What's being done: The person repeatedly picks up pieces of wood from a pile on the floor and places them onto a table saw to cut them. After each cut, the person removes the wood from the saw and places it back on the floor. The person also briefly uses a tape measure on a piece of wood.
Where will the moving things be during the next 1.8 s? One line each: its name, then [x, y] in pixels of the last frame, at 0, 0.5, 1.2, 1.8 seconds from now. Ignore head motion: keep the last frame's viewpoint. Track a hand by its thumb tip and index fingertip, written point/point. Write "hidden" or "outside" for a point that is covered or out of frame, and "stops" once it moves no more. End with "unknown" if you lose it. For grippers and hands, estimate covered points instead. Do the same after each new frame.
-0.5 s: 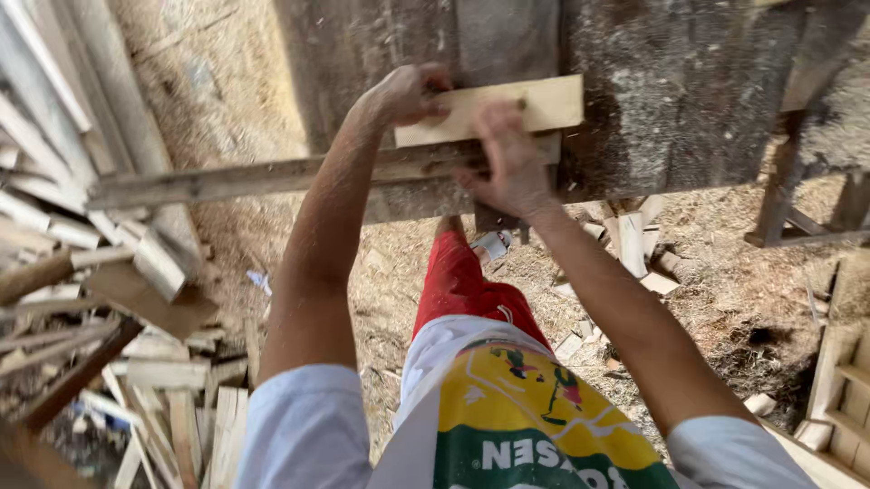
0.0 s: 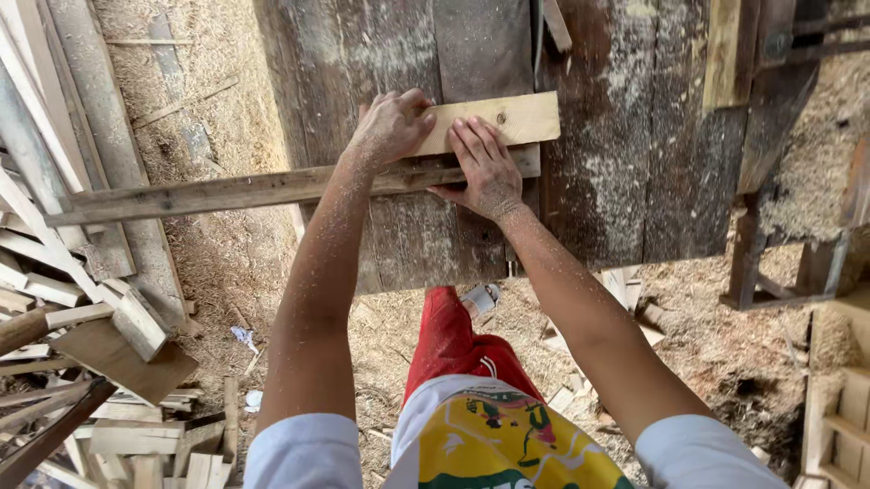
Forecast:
short pale wooden plank with a knot: [478, 124] [469, 63] [466, 143] [330, 391]
wooden saw sled with long fence: [381, 179] [366, 122] [384, 195] hidden
left hand: [434, 114]/[428, 107] [429, 49]/[422, 49] [440, 121]/[428, 107] [339, 416]/[336, 405]
right hand: [423, 185]/[445, 115] [412, 130]/[434, 49] [427, 210]/[453, 135] [576, 445]/[584, 441]

